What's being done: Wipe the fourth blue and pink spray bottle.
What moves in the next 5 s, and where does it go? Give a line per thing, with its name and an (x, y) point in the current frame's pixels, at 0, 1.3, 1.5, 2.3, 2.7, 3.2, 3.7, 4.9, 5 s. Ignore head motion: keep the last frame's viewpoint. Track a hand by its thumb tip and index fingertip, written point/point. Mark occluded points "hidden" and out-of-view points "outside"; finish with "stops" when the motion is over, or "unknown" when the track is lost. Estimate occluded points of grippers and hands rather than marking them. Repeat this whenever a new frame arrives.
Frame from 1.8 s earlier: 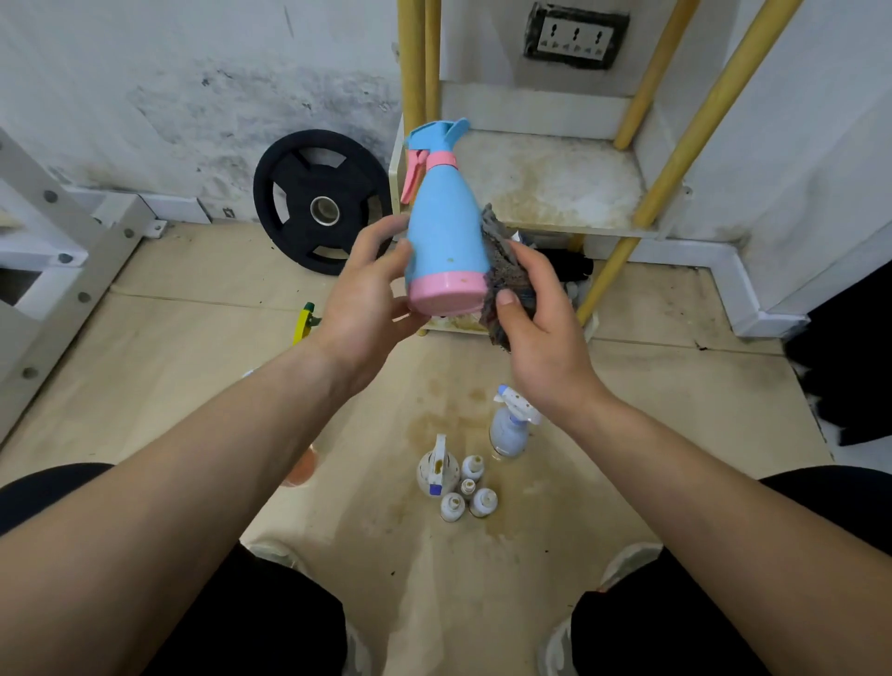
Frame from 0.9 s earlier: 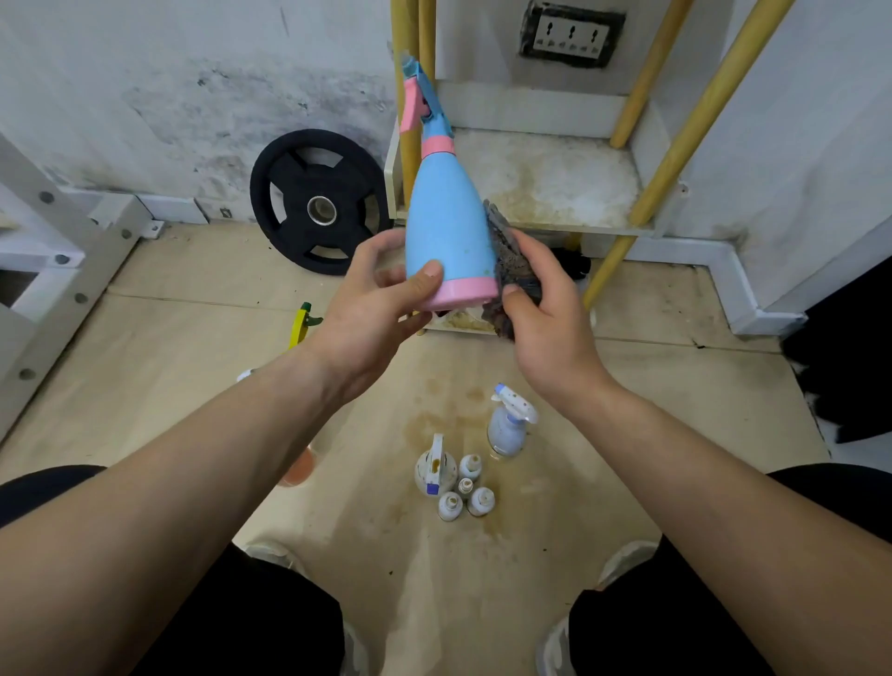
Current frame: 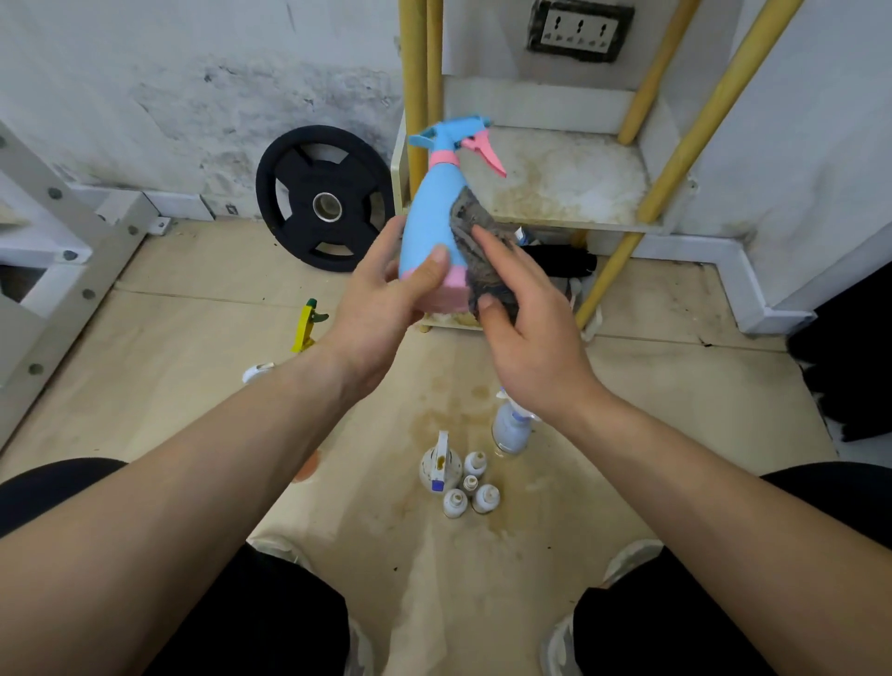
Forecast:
blue and pink spray bottle: (436, 223) (451, 299) (449, 304) (451, 303) (457, 331) (442, 334) (434, 317) (464, 318) (463, 316)
gray cleaning cloth: (482, 254) (529, 267) (497, 261) (508, 267) (479, 289) (456, 292) (489, 278) (523, 272) (522, 277)
left hand: (450, 255)/(437, 223) (482, 353)/(471, 245) (489, 354)/(472, 262) (494, 345)/(469, 283) (486, 374)/(454, 301) (480, 359)/(442, 317) (481, 325)/(445, 298) (444, 286)/(445, 288) (458, 285)/(446, 289)
right hand: (491, 301)/(477, 230) (535, 287)/(506, 249) (509, 290)/(479, 236) (518, 278)/(489, 243) (507, 303)/(463, 286) (484, 328)/(441, 305) (509, 294)/(481, 251) (519, 279)/(522, 237) (516, 285)/(519, 236)

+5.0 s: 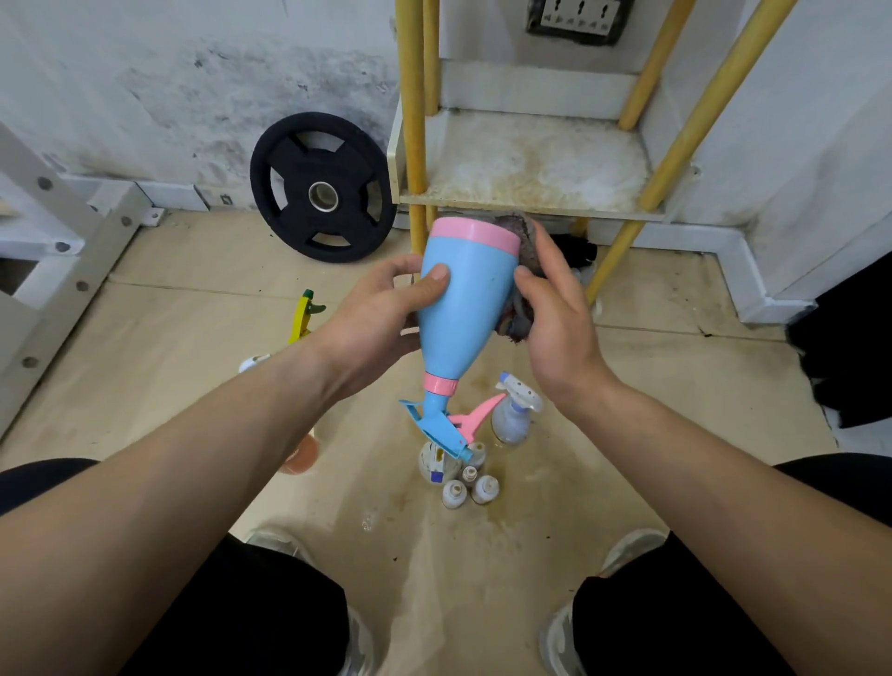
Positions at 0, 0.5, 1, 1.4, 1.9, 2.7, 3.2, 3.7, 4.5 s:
blue and pink spray bottle: (461, 305) (462, 292) (457, 289) (427, 277) (430, 256) (442, 251) (466, 266) (434, 295) (469, 335)
gray cleaning cloth: (521, 265) (516, 274) (511, 274) (463, 249) (489, 267) (501, 250) (528, 234) (455, 238) (510, 301)
left hand: (456, 274)/(444, 278) (445, 280)/(444, 256) (473, 303)/(445, 256) (467, 290)/(417, 253) (461, 274)/(445, 248) (466, 258)/(446, 244) (482, 307)/(459, 230) (465, 322)/(454, 265) (414, 325)/(464, 288)
right hand: (515, 273)/(518, 224) (509, 306)/(508, 220) (505, 306)/(501, 219) (483, 306)/(465, 221) (488, 306)/(492, 217) (494, 290)/(502, 196) (525, 275)/(528, 183) (504, 311)/(441, 258) (505, 331)/(475, 282)

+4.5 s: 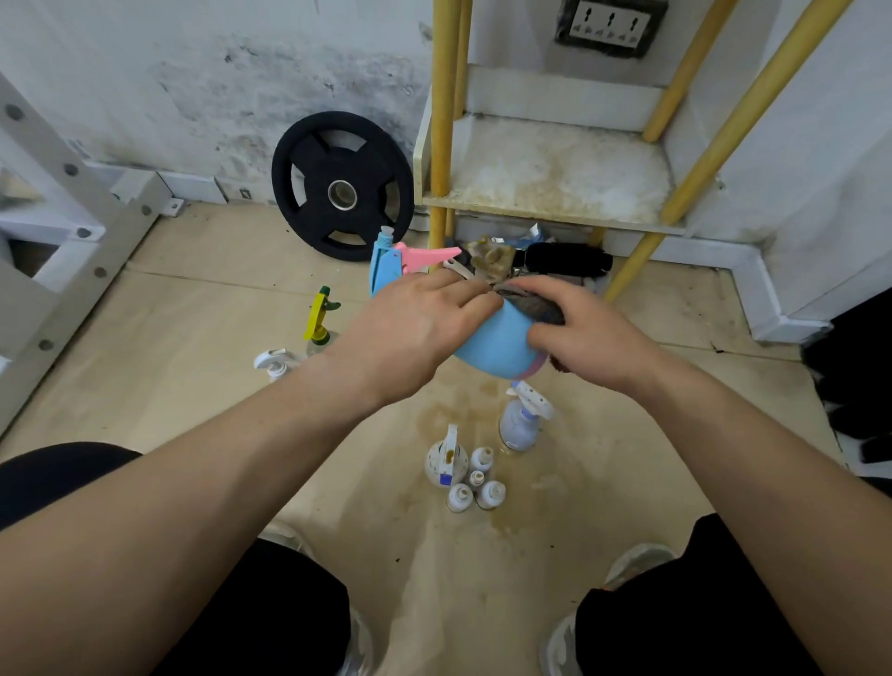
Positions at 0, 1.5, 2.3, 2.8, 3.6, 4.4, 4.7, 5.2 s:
blue and pink spray bottle: (491, 339) (495, 318) (489, 320) (485, 324) (447, 344) (320, 451) (340, 422) (344, 415)
gray cleaning cloth: (534, 307) (529, 291) (523, 298) (517, 306) (484, 332) (365, 431) (380, 421) (391, 412)
left hand: (436, 327)/(488, 292) (465, 296)/(441, 291) (446, 341)/(441, 332) (434, 322)/(437, 314) (426, 317)/(409, 310) (298, 440)/(295, 435) (325, 404)/(320, 400) (340, 394)/(325, 375)
right hand: (528, 337)/(497, 287) (544, 306)/(511, 270) (540, 307)/(500, 267) (539, 318)/(501, 276) (505, 348)/(470, 312) (384, 428)/(357, 427) (393, 418)/(368, 414) (402, 410)/(378, 394)

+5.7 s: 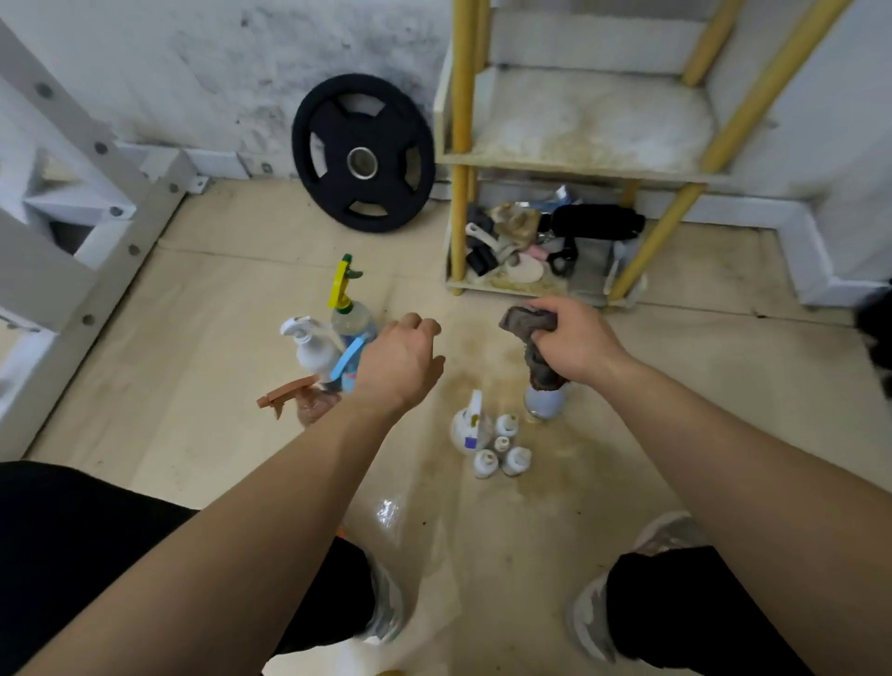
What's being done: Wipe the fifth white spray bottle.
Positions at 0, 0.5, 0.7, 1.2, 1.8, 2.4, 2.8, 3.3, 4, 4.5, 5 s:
gray cleaning cloth: (532, 339) (633, 379) (626, 379) (628, 376) (588, 235) (594, 164) (557, 178) (587, 134) (595, 172) (602, 188) (628, 163)
pale blue-white spray bottle with blue collar: (545, 400) (545, 400) (545, 400) (549, 392) (560, 318) (538, 263) (515, 266) (557, 283) (554, 294) (530, 281) (569, 285)
left hand: (440, 352)/(432, 323) (532, 366)/(544, 316) (532, 362)/(549, 333) (553, 370)/(553, 360) (585, 277)/(582, 266) (518, 116)/(511, 134) (505, 118)/(493, 143) (542, 135)/(545, 150) (538, 141)/(548, 165) (546, 139)/(540, 161) (586, 201)/(602, 156)
right hand: (544, 331)/(520, 303) (649, 379)/(628, 354) (639, 381)/(618, 357) (644, 375)/(623, 354) (603, 277)/(589, 230) (600, 161)/(602, 96) (545, 179)/(585, 112) (589, 171)/(613, 90) (608, 209)/(602, 162) (602, 214)/(609, 173) (619, 182)/(631, 136)

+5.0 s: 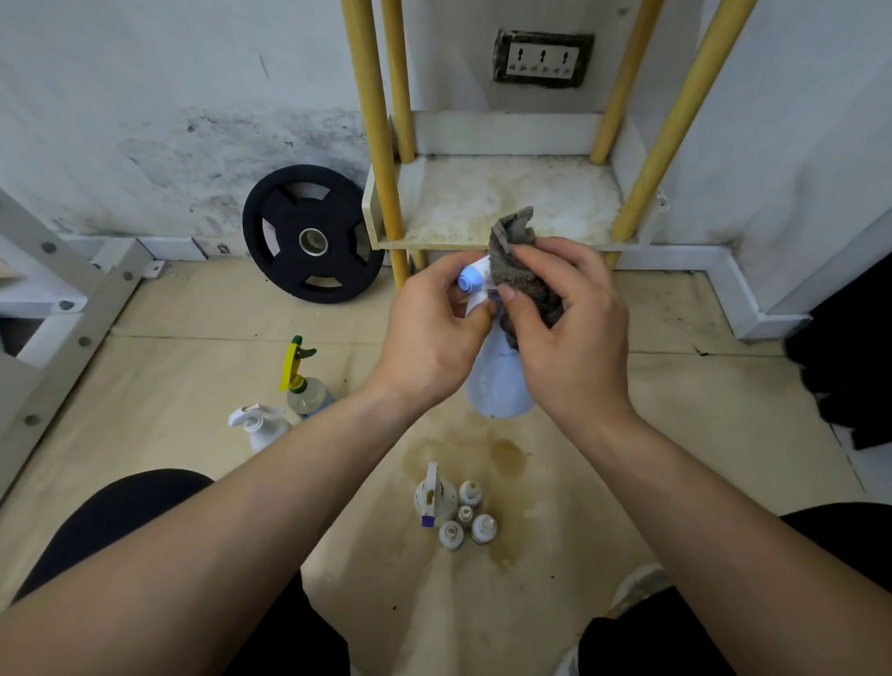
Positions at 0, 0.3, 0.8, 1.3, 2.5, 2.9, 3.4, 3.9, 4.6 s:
gray cleaning cloth: (519, 268) (485, 270) (502, 269) (519, 304) (486, 271) (534, 272) (518, 291) (533, 315) (550, 271)
pale blue-white spray bottle with blue collar: (496, 365) (504, 378) (497, 377) (488, 362) (468, 311) (491, 294) (479, 302) (492, 316) (507, 325)
left hand: (490, 300)/(499, 259) (488, 305)/(498, 273) (480, 302)/(496, 274) (451, 285)/(469, 259) (472, 285)/(479, 294) (471, 277)/(474, 280) (474, 285)/(463, 286) (479, 305)/(489, 295) (534, 371)/(502, 302)
right hand: (514, 285)/(518, 245) (511, 296)/(484, 263) (508, 302)/(495, 263) (490, 321)/(510, 271) (501, 317)/(486, 269) (547, 291)/(541, 247) (524, 312)/(517, 265) (541, 310)/(532, 269) (556, 291)/(547, 235)

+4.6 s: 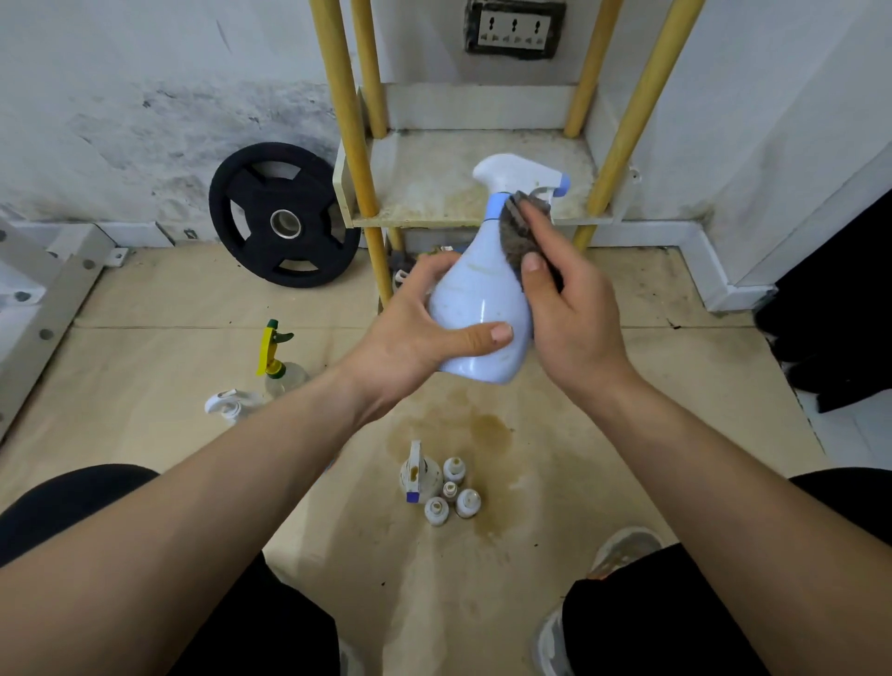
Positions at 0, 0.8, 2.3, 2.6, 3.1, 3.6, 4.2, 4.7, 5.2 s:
gray cleaning cloth: (524, 240) (506, 248) (572, 236) (480, 269) (515, 252) (529, 272) (494, 279) (520, 298) (479, 279)
pale blue-white spray bottle with blue collar: (482, 295) (476, 291) (502, 314) (456, 290) (482, 310) (483, 286) (457, 265) (467, 264) (432, 270)
left hand: (510, 339)/(477, 273) (478, 312)/(475, 267) (499, 346)/(505, 282) (474, 318)/(473, 258) (501, 365)/(510, 270) (497, 329)/(492, 260) (487, 307)/(465, 254) (445, 283)/(441, 263) (466, 295)/(459, 281)
right hand: (530, 259)/(520, 204) (524, 288)/(506, 238) (572, 264)/(581, 204) (507, 328)/(482, 279) (528, 293)/(513, 242) (534, 288)/(526, 235) (501, 309)/(495, 257) (522, 301)/(517, 253) (498, 321)/(480, 265)

